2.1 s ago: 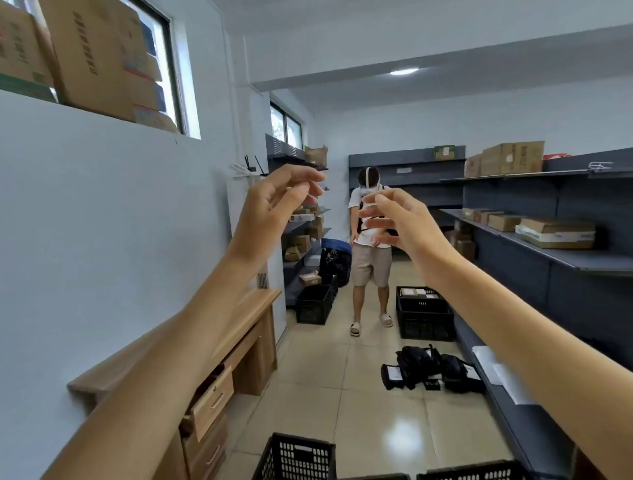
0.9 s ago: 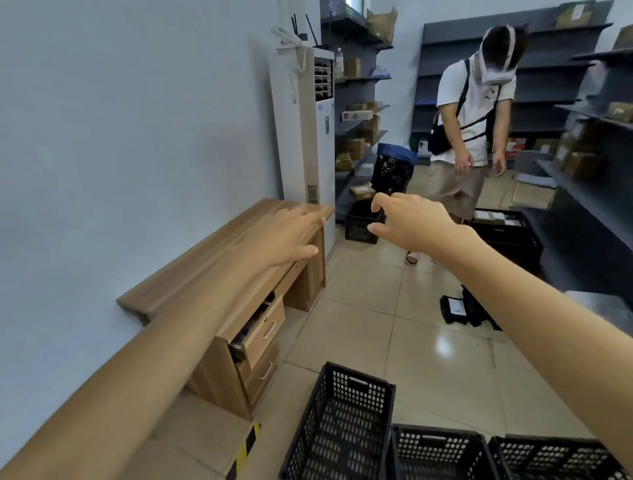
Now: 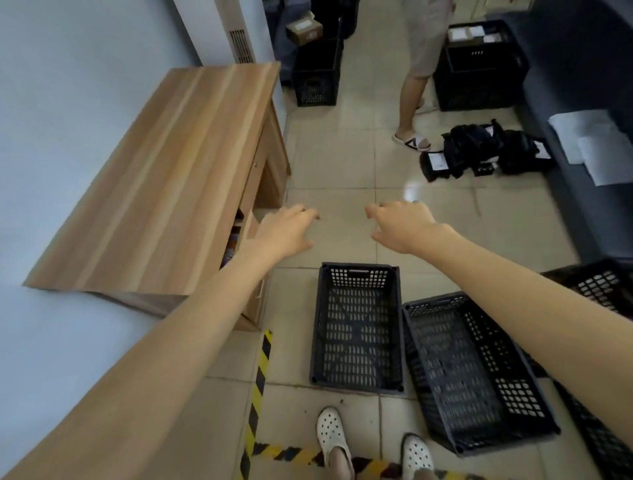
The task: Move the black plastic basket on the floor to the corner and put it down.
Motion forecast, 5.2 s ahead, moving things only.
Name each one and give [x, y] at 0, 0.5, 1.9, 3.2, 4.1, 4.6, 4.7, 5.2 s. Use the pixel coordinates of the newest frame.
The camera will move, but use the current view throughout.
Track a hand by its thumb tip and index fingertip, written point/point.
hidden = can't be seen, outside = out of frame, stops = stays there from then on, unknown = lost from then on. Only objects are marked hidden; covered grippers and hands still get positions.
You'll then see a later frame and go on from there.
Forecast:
black plastic basket: [357, 327] [357, 327] [356, 326] [313, 388] outside [173, 463] [169, 453] [149, 450]
left hand: [314, 241]/[318, 215] [329, 289]/[331, 269] [325, 318]/[309, 315] [258, 400]/[250, 420] outside outside outside outside
right hand: [372, 224]/[371, 210] [387, 283]/[388, 269] [387, 326]/[395, 310] [333, 357]/[335, 337] [204, 442]/[207, 418] [162, 408]/[153, 400] [155, 400]/[147, 395] [131, 414]/[136, 406]

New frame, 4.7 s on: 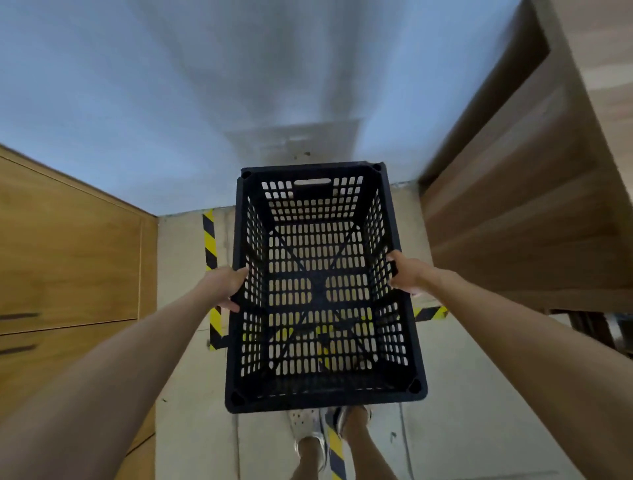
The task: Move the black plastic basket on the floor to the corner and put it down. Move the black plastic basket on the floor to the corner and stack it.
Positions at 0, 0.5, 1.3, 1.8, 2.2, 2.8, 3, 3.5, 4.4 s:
black plastic basket: [320, 289] [316, 259] [313, 259] stops
left hand: [248, 274]/[235, 280] [240, 238]/[232, 245] [253, 244]/[244, 250] [263, 227]/[255, 216] [265, 170]/[267, 146] [287, 114]/[327, 68] [388, 183]/[442, 124] outside unknown
right hand: [393, 280]/[388, 255] [360, 242]/[366, 238] [349, 242]/[354, 243] [332, 230]/[342, 222] [331, 168]/[338, 151] [411, 172]/[435, 130] [500, 282]/[547, 237] outside unknown

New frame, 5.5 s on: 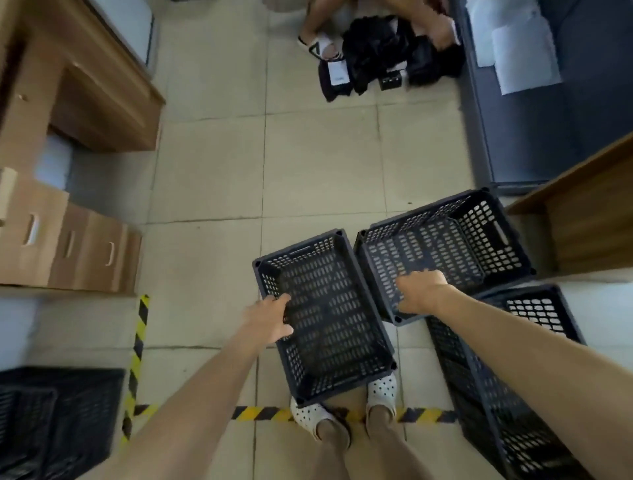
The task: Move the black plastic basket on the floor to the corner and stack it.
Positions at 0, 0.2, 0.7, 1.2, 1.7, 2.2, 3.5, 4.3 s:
black plastic basket: [324, 315] [324, 315] [324, 313] [328, 317] [316, 324] [240, 363] outside outside
left hand: [292, 327]/[288, 296] [282, 338]/[277, 311] [286, 343]/[270, 321] [292, 336]/[270, 330] [258, 331]/[234, 333] [127, 398]/[102, 416] outside outside
right hand: [400, 298]/[405, 288] [370, 297]/[376, 287] [361, 303]/[370, 281] [358, 310]/[377, 293] [347, 296]/[363, 296] [280, 326]/[299, 319] outside outside

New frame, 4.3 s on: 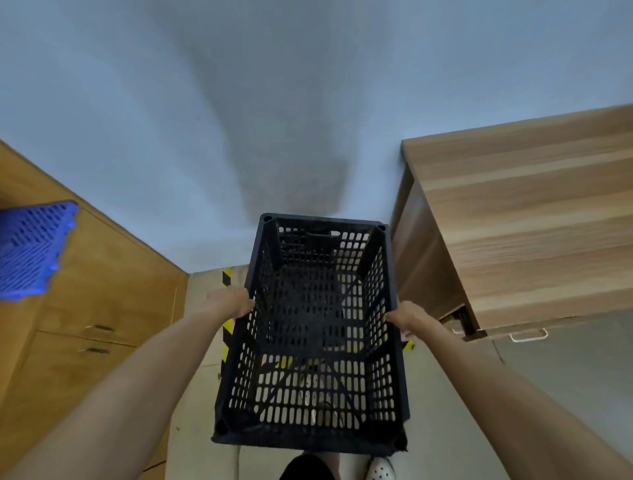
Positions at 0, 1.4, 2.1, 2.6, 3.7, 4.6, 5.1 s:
black plastic basket: [315, 332] [293, 297] [299, 293] [298, 292] [302, 293] [294, 289] [296, 288]
left hand: [251, 300]/[237, 308] [238, 255]/[225, 258] [237, 258]/[227, 259] [235, 260]/[228, 262] [241, 267]/[235, 262] [239, 264]/[234, 265] [237, 259]/[230, 259]
right hand: [386, 316]/[394, 327] [334, 249]/[333, 249] [336, 248]/[332, 244] [333, 253]/[337, 251] [336, 250]/[338, 246] [328, 251]/[335, 250] [332, 243]/[337, 242]

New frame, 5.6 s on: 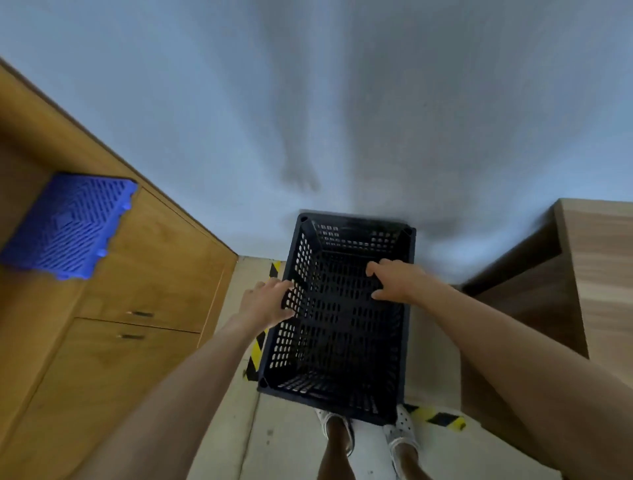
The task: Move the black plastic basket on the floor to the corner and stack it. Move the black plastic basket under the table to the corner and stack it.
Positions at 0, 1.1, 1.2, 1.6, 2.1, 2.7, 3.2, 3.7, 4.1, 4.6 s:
left hand: [294, 312]/[292, 283] outside outside unknown
right hand: [372, 294]/[369, 272] outside outside unknown

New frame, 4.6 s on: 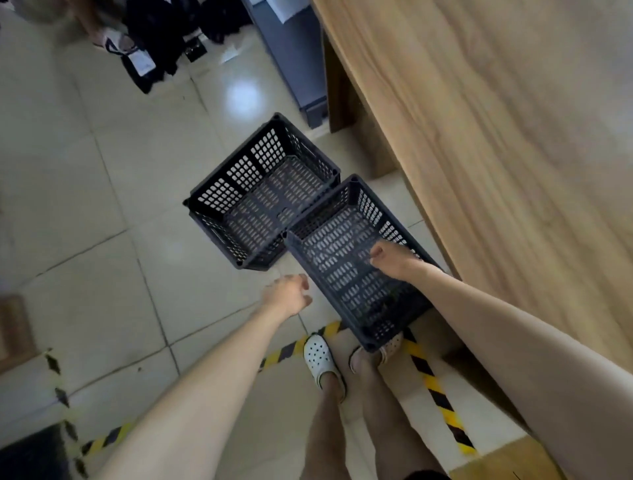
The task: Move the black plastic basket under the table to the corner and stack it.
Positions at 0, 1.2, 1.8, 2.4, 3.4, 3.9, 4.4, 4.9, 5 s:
black plastic basket: [360, 262] [362, 262] [360, 270] [335, 337] [85, 440] outside outside outside outside
left hand: [310, 296]/[306, 287] [333, 294]/[318, 293] [327, 297]/[320, 305] [276, 341]/[263, 344] outside outside outside outside outside
right hand: [371, 258]/[373, 259] [402, 263]/[413, 244] [402, 261]/[410, 250] [384, 304]/[391, 295] [60, 395]/[66, 395] outside outside outside outside

